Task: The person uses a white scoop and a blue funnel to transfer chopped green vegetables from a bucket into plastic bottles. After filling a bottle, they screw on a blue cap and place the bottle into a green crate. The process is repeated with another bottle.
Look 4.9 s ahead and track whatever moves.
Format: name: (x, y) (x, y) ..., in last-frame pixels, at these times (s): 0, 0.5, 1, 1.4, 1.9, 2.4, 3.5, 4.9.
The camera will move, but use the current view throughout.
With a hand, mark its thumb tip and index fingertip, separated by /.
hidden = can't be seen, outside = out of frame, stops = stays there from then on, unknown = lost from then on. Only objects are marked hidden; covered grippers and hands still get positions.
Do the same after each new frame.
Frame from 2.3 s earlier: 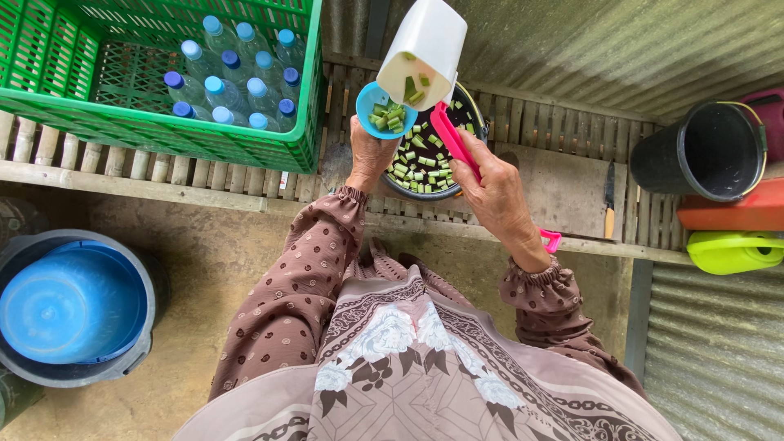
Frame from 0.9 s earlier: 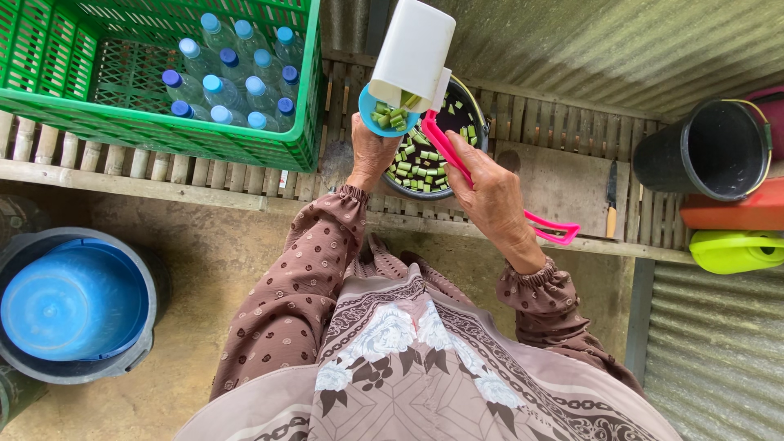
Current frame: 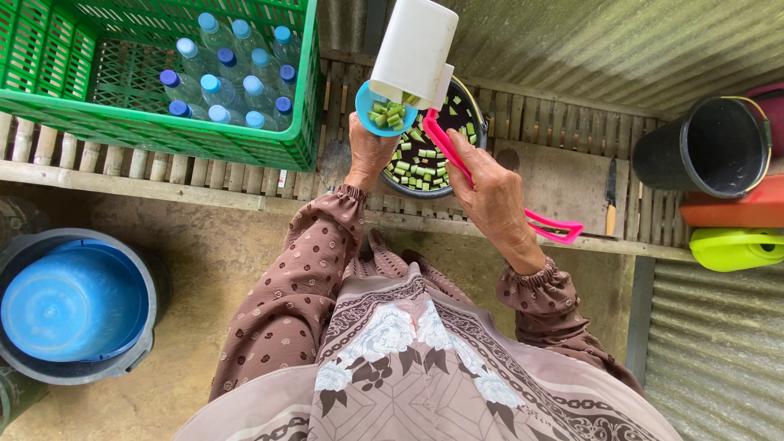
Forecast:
white scoop with pink handle: (414, 55) (455, 76) (425, 114) (447, 89) (427, 60) (425, 63) (413, 68) (417, 66)
blue funnel: (386, 108) (375, 107) (368, 106) (372, 104) (386, 110) (391, 108) (386, 110) (385, 108)
left hand: (404, 120)/(397, 120) (395, 120)/(375, 107) (391, 123)/(368, 104) (391, 121)/(374, 106) (405, 123)/(397, 120) stops
right hand: (449, 166)/(452, 130) (469, 146)/(468, 126) (440, 156)/(443, 158) (469, 151)/(464, 133) (464, 160)/(458, 131) (455, 165)/(459, 131) (448, 171)/(451, 137) (448, 166)/(455, 134)

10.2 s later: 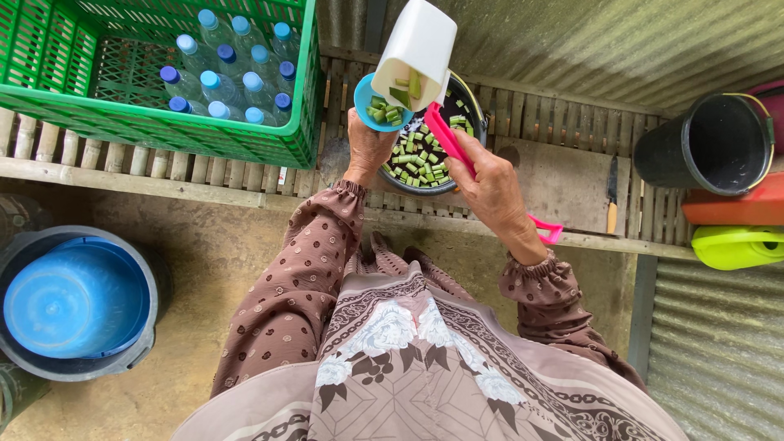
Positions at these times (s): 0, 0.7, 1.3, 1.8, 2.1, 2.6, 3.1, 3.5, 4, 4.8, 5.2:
white scoop with pink handle: (415, 59) (424, 105) (445, 78) (421, 64) (416, 62) (415, 63) (412, 62) (402, 60) stops
left hand: (404, 114)/(397, 115) (392, 117)/(370, 100) (397, 118)/(381, 110) (401, 123)/(395, 121) (399, 123)/(395, 121) (400, 117)/(392, 117) (400, 115)/(394, 118) stops
right hand: (449, 161)/(454, 130) (438, 149)/(441, 149) (470, 144)/(465, 129) (454, 162)/(454, 133) (450, 163)/(454, 131) (447, 162)/(452, 132) (445, 165)/(449, 133) (437, 161)/(442, 129) stops

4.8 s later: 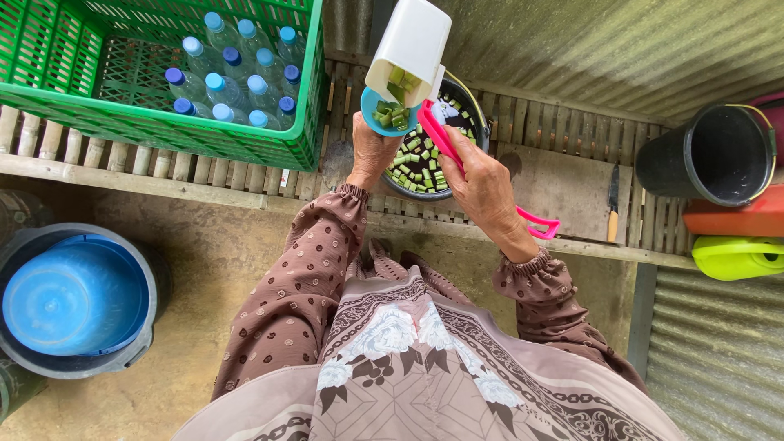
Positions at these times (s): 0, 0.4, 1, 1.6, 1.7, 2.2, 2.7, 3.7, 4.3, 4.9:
white scoop with pink handle: (409, 56) (412, 56) (413, 51) (450, 51) (459, 70) (421, 113) (450, 88) (410, 68) (417, 65) (417, 66)
blue funnel: (391, 109) (390, 109) (389, 109) (379, 105) (373, 109) (369, 111) (378, 112) stops
left hand: (408, 121)/(402, 121) (410, 122)/(402, 122) (410, 120)/(402, 119) (398, 120)/(381, 107) (394, 122)/(383, 110) (393, 128)/(381, 112) (398, 126)/(385, 113) (405, 121)/(396, 121) stops
right hand: (441, 157)/(448, 124) (442, 157)/(448, 125) (444, 159)/(450, 125) (469, 148)/(468, 124) (467, 144)/(468, 124) (436, 154)/(439, 156) (476, 153)/(470, 140) (443, 169)/(447, 136) stops

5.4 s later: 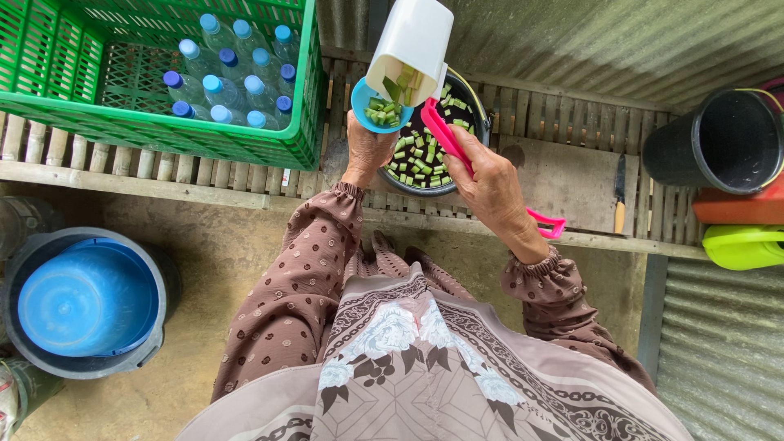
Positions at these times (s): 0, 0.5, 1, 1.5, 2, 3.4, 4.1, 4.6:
white scoop with pink handle: (410, 55) (413, 55) (409, 56) (406, 54) (451, 43) (426, 59) (413, 59) (415, 57)
left hand: (404, 112)/(397, 113) (404, 113)/(395, 112) (404, 113)/(394, 113) (403, 111)/(396, 113) (398, 117)/(383, 106) (402, 119)/(391, 111) (403, 118)/(393, 112) (405, 117)/(399, 113)
right hand: (445, 159)/(451, 126) (446, 156)/(451, 124) (445, 160)/(449, 127) (444, 160)/(449, 126) (463, 133)/(466, 109) (469, 155)/(463, 130) (447, 159)/(448, 124) (451, 155)/(451, 128)

